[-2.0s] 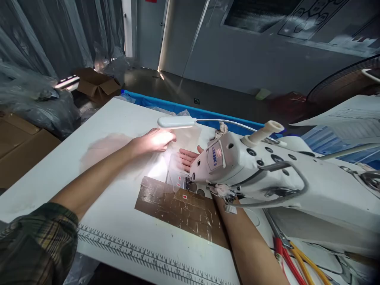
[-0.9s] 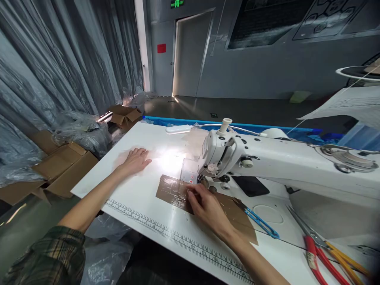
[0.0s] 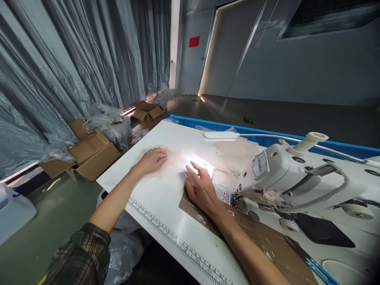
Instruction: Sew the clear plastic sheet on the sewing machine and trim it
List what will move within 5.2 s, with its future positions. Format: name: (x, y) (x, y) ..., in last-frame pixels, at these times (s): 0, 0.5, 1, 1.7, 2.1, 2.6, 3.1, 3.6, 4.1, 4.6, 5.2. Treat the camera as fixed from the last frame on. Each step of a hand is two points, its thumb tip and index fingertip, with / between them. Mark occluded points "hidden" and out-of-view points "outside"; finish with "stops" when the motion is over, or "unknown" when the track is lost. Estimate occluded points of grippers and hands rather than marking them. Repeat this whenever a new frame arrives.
translucent pinkish plastic sheet: (166, 165) (173, 181) (234, 233) (243, 260) (240, 231) (256, 256) (194, 203) (181, 198) (205, 203) (211, 213) (213, 214)
left hand: (164, 156)/(167, 157) (161, 157)/(164, 158) (210, 221)/(222, 209) (241, 243)/(236, 251) (215, 199)/(215, 202) (228, 250)/(235, 246) (207, 175)/(205, 188) (191, 170)/(196, 167) (219, 208)/(224, 191) (210, 216)/(207, 219) (226, 240)/(220, 232)
right hand: (189, 178)/(185, 168) (189, 199)/(191, 208) (263, 274)/outside (278, 262)/(265, 270) (267, 218)/(278, 241) (255, 213)/(255, 234) (220, 194)/(200, 198) (193, 238)/(185, 223) (218, 241)/(208, 221) (233, 229)/(219, 213) (244, 226)/(232, 213)

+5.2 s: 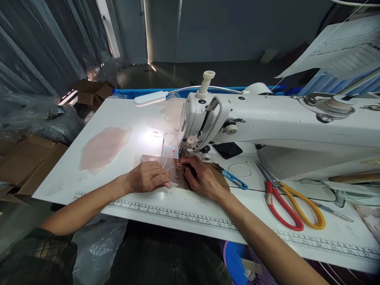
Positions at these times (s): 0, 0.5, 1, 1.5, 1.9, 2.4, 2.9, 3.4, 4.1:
translucent pinkish plastic sheet: (166, 170) (165, 169) (164, 162) (167, 165) (167, 167) stops
left hand: (171, 186)/(168, 182) (175, 199)/(174, 180) (178, 134)/(176, 136) (164, 175)/(163, 178) (169, 180)/(166, 181) (169, 180)/(168, 180) (170, 172)/(173, 169) (171, 178)/(172, 178) (171, 178)/(169, 180)
right hand: (187, 169)/(178, 163) (182, 186)/(169, 182) (182, 175)/(172, 166) (183, 173)/(172, 163) (192, 163)/(183, 155) (185, 170)/(175, 161) (184, 185)/(172, 178) (190, 171)/(178, 163) (187, 173)/(176, 164)

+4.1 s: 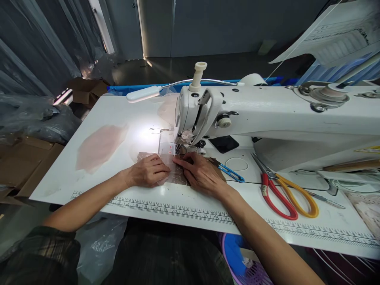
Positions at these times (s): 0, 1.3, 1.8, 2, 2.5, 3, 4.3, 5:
left hand: (167, 174)/(166, 176) (168, 176)/(168, 177) (167, 178)/(170, 159) (168, 175)/(170, 158) (167, 175)/(169, 159) (172, 169)/(171, 155) (171, 164)/(174, 152) (171, 162)/(175, 152)
right hand: (184, 168)/(173, 160) (185, 173)/(171, 170) (185, 173)/(171, 170) (185, 173)/(172, 170) (185, 173)/(172, 170) (185, 173)/(172, 170) (187, 170)/(174, 164) (188, 170)/(175, 163)

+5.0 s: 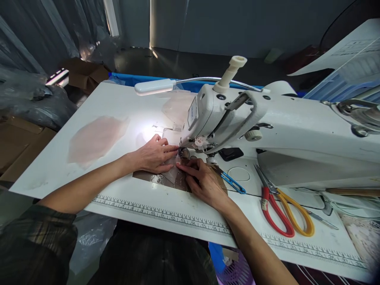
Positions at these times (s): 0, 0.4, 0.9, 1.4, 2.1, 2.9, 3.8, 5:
left hand: (173, 165)/(177, 153) (174, 166)/(178, 154) (174, 167)/(176, 154) (173, 167)/(177, 154) (174, 168)/(175, 155) (174, 168)/(175, 155) (173, 169)/(175, 155) (169, 186)/(170, 182)
right hand: (189, 175)/(176, 166) (188, 175)/(175, 166) (189, 175)/(175, 167) (189, 175)/(175, 167) (190, 169)/(178, 161) (190, 173)/(176, 166) (187, 174)/(176, 167) (192, 177)/(181, 178)

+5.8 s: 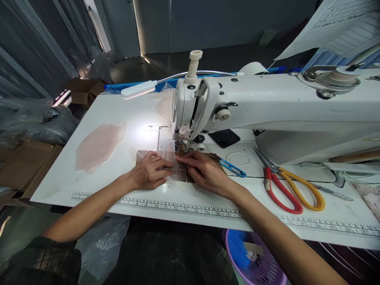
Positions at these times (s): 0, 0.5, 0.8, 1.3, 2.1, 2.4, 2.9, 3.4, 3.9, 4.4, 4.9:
left hand: (167, 174)/(172, 173) (167, 172)/(171, 173) (167, 172)/(172, 172) (172, 164)/(170, 154) (173, 164)/(172, 152) (174, 159)/(174, 146) (172, 159)/(174, 146) (172, 160)/(174, 146) (172, 160)/(175, 147) (172, 163)/(173, 164) (173, 163)/(172, 157)

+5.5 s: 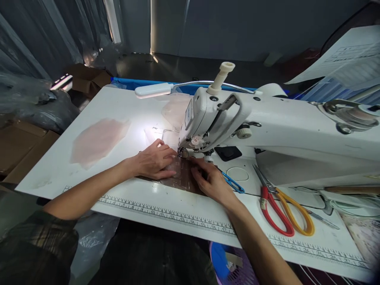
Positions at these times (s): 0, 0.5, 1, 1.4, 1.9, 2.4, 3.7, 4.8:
translucent pinkish plastic sheet: (171, 162) (167, 153) (168, 159) (169, 159) (168, 160) (168, 159) (169, 158) (167, 155)
left hand: (176, 173)/(173, 164) (174, 159)/(170, 160) (172, 175)/(171, 169) (175, 171)/(175, 170) (175, 172)/(172, 173) (173, 171)/(171, 173) (171, 178)/(173, 173) (170, 171)/(177, 162)
right hand: (195, 168)/(187, 162) (191, 166)/(183, 162) (187, 178)/(175, 174) (187, 179)/(174, 175) (188, 173)/(177, 165) (186, 171)/(176, 162) (186, 173)/(176, 165) (186, 170)/(178, 161)

